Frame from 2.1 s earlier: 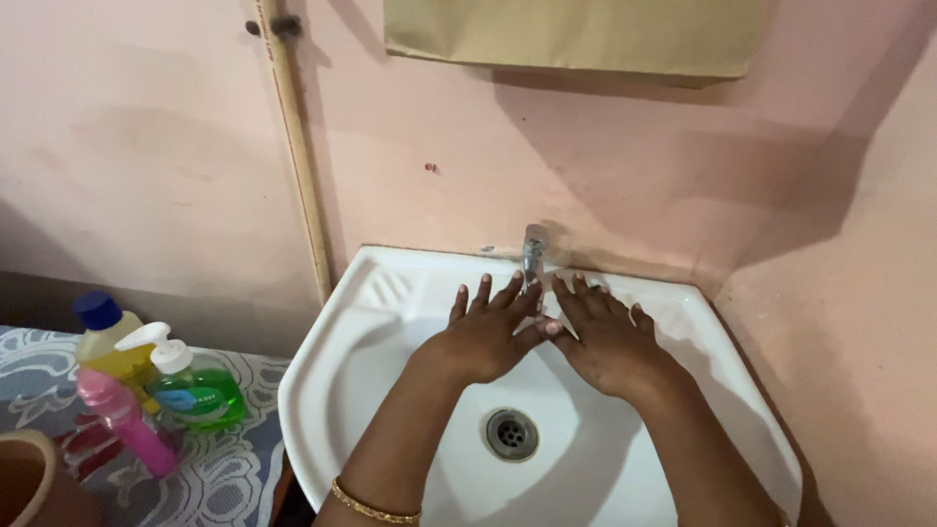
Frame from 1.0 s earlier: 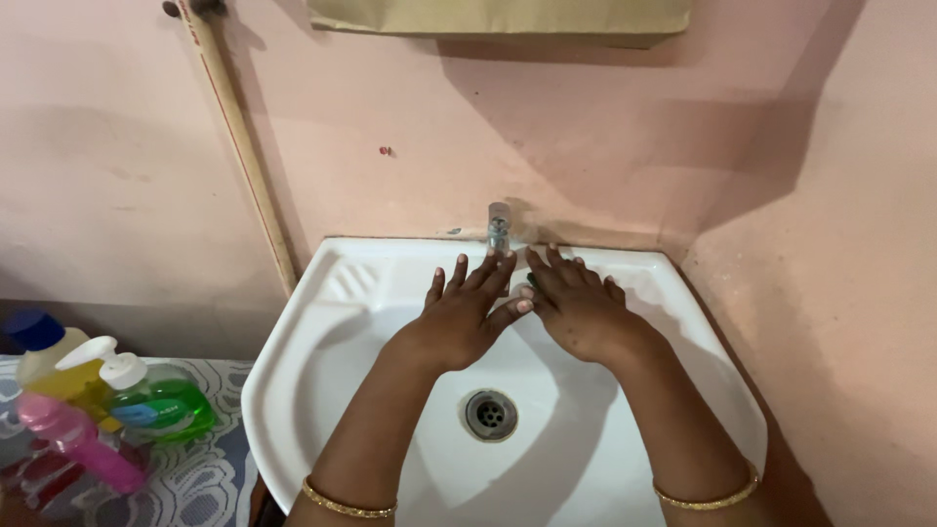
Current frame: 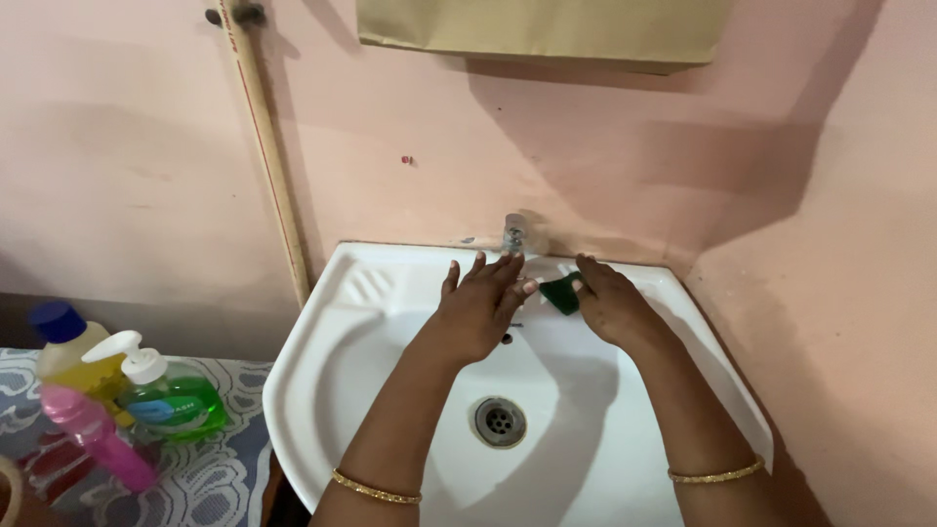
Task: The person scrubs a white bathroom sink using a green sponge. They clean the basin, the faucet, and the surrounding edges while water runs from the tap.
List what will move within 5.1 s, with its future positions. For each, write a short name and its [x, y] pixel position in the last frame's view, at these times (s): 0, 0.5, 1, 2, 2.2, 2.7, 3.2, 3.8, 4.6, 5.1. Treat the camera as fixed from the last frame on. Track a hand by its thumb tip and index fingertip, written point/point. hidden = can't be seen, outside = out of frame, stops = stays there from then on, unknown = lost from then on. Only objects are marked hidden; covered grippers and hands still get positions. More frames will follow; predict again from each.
green scouring sponge: [562, 293] [561, 290] [561, 293] [552, 292] [631, 283] [647, 280] [642, 281] [585, 275] [652, 265] [621, 281]
left hand: [528, 286]/[517, 257] [530, 286]/[516, 255] [518, 300]/[527, 272] [504, 286]/[497, 273] [504, 283]/[495, 276] [505, 284]/[496, 270] [506, 283]/[496, 271] [501, 284]/[489, 273] stops
right hand: [578, 282]/[583, 256] [578, 284]/[578, 267] [586, 277]/[586, 269] [551, 296]/[556, 288] [609, 292]/[615, 274] [626, 294]/[621, 277] [636, 298]/[624, 287] [582, 306]/[557, 277] [645, 292]/[651, 263] [620, 290]/[622, 280]

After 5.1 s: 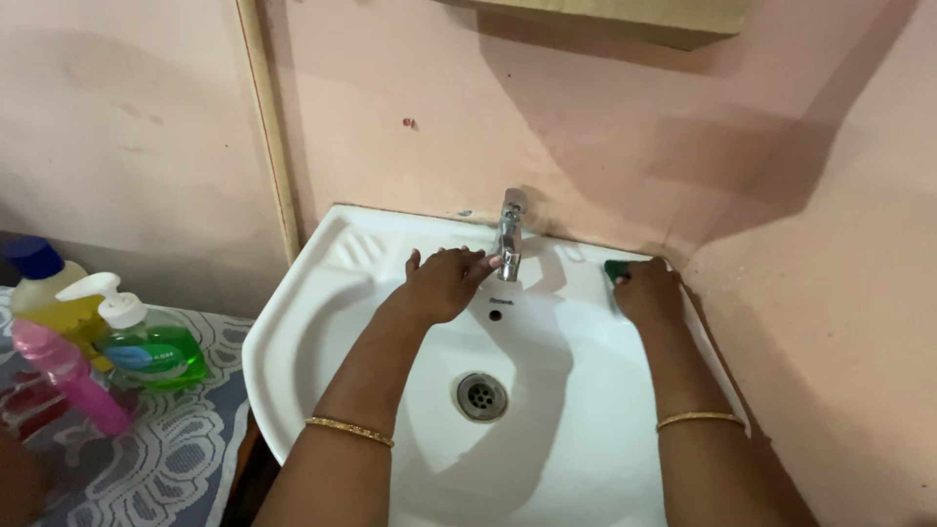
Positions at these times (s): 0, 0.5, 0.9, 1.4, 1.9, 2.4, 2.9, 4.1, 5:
green scouring sponge: [619, 271] [633, 276] [623, 275] [626, 279] [504, 279] [391, 236] [317, 238] [421, 225] [477, 239]
left hand: [496, 259]/[481, 255] [496, 261]/[485, 258] [497, 260]/[482, 258] [501, 262]/[483, 262] [507, 319]/[504, 276] [436, 259]/[395, 240] [401, 230]/[368, 225] [473, 258]/[422, 221] [509, 291]/[489, 254]
right hand: [616, 281]/[618, 271] [602, 286]/[609, 276] [622, 284]/[620, 269] [621, 286]/[633, 275] [522, 286]/[506, 257] [570, 285]/[568, 267] [561, 294]/[563, 276] stops

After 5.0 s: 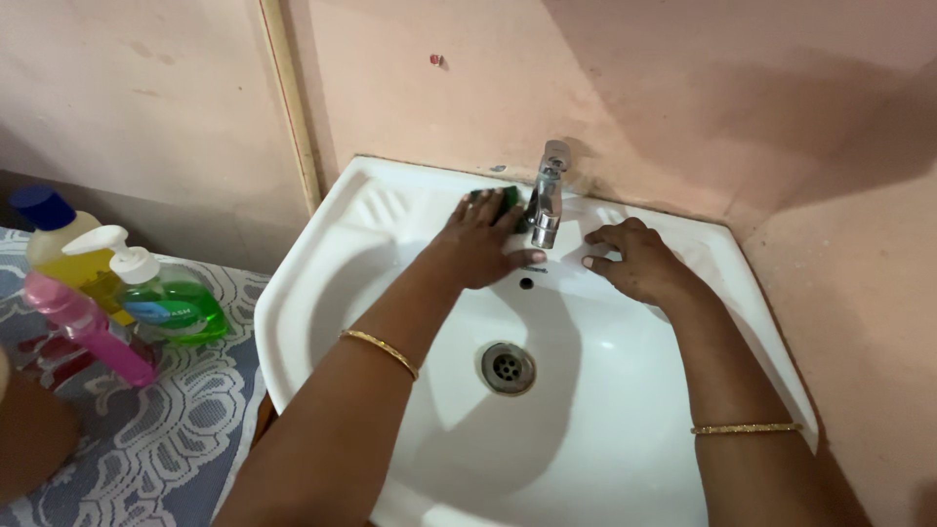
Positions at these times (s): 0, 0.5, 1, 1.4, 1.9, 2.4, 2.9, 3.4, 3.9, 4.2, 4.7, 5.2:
green scouring sponge: [498, 199] [490, 198] [490, 201] [454, 188] [437, 189] [500, 198] [463, 193] [367, 232] [347, 200] [378, 182] hidden hidden
left hand: [530, 257]/[511, 216] [530, 250]/[501, 201] [525, 241]/[491, 199] [502, 235]/[470, 197] [488, 225]/[447, 184] [530, 250]/[504, 209] [516, 251]/[488, 209] [480, 244]/[415, 233] [462, 215]/[398, 212] [463, 205]/[419, 186] [437, 190]/[390, 207] [439, 178]/[383, 213]

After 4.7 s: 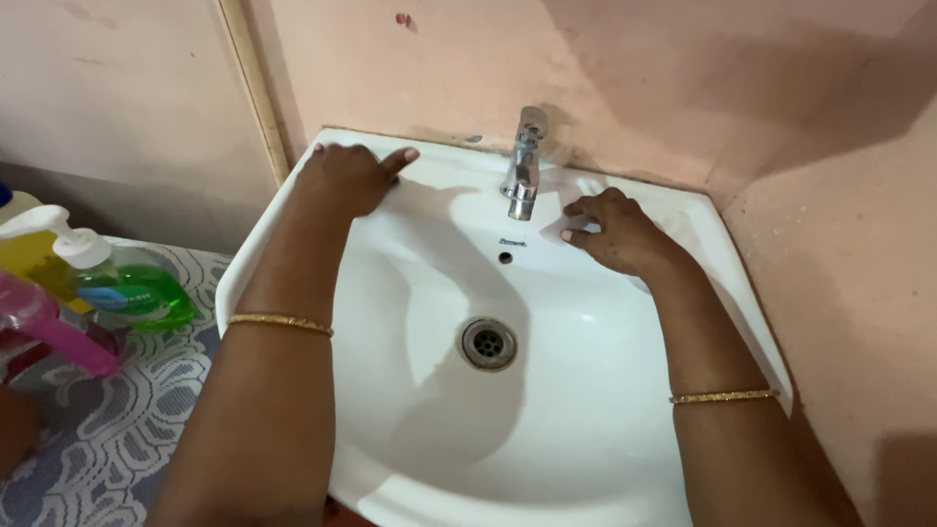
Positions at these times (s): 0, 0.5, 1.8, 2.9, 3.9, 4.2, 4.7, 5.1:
green scouring sponge: hidden hidden [366, 158] [379, 169] [385, 159] [400, 161] [313, 183] [339, 147]
left hand: [410, 166]/[362, 185] [411, 153]/[354, 191] [405, 164]/[365, 165] [413, 168]/[369, 174] [424, 185]/[402, 175] [441, 185]/[401, 159] [411, 196]/[362, 189] [418, 182]/[354, 147]

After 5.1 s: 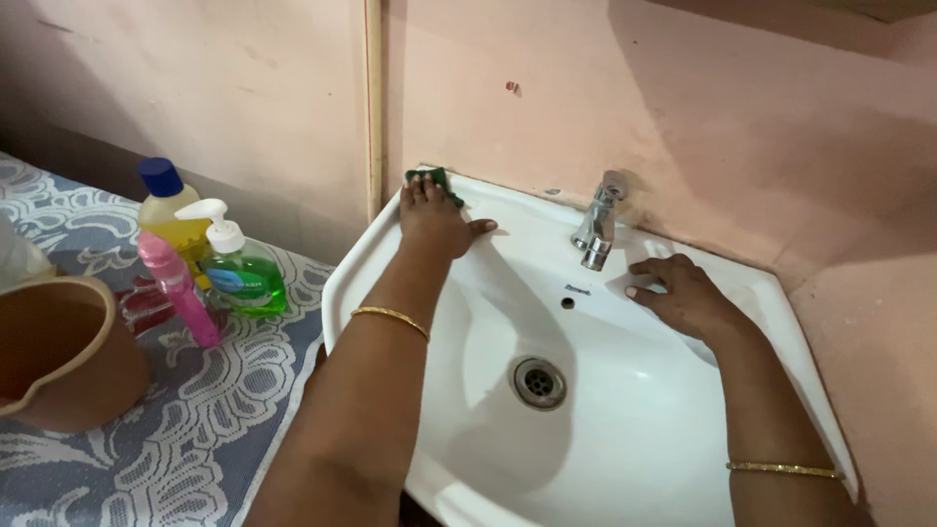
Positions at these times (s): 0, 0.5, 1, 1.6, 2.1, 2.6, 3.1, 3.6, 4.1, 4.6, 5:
green scouring sponge: [433, 184] [462, 192] [537, 223] [518, 223] [554, 249] [589, 300] [652, 251] [662, 258] [638, 264] [610, 274] [657, 271]
left hand: [497, 222]/[444, 185] [518, 237]/[469, 200] [574, 274]/[551, 236] [564, 274]/[534, 237] [593, 337]/[575, 268] [579, 318]/[584, 289] [557, 300]/[554, 258] stops
right hand: [629, 295]/[635, 273] [631, 297]/[635, 276] [628, 297]/[635, 276] [637, 299]/[643, 278] [606, 289]/[614, 258] [606, 287]/[600, 272] [654, 279]/[642, 255] [667, 297]/[651, 263] [672, 295]/[662, 264] [630, 288]/[610, 272] [663, 288]/[649, 271]

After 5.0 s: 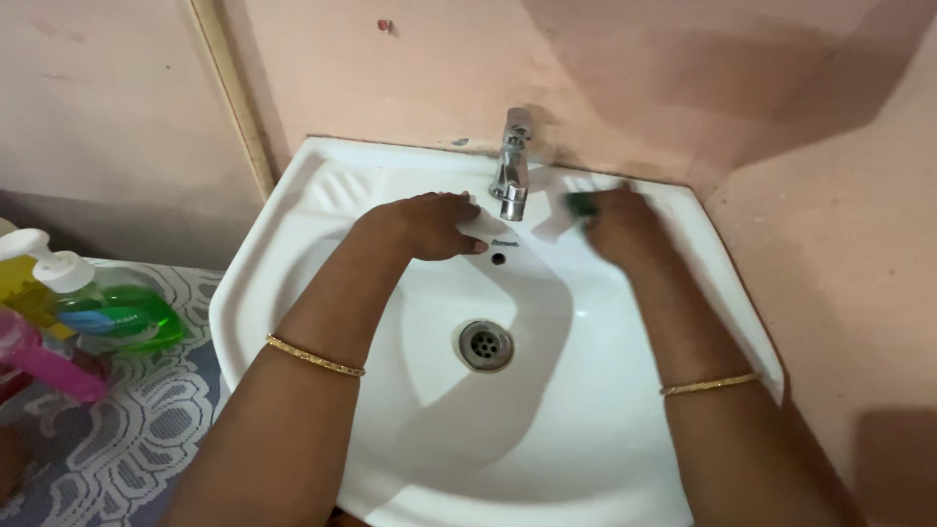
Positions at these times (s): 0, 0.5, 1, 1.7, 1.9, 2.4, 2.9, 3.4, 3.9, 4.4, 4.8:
green scouring sponge: [584, 205] [615, 205] [625, 215] [628, 220] [552, 241] [482, 277] [426, 264] [402, 293] [385, 356] [389, 364] [393, 359]
left hand: [484, 247]/[475, 206] [482, 250]/[475, 210] [483, 249]/[477, 209] [477, 240]/[471, 202] [471, 224]/[459, 190] [463, 212]/[449, 176] [468, 203]/[454, 167] [465, 202]/[451, 165] [463, 201]/[447, 163] [462, 202]/[448, 165] [458, 209]/[444, 170]
right hand: [592, 222]/[576, 206] [616, 230]/[626, 208] [631, 239]/[643, 219] [629, 228]/[635, 215] [559, 256]/[567, 233] [498, 305]/[494, 282] [464, 310]/[431, 270] [449, 355]/[391, 321] [433, 368]/[382, 332] [431, 365]/[401, 362] [431, 370]/[426, 368]

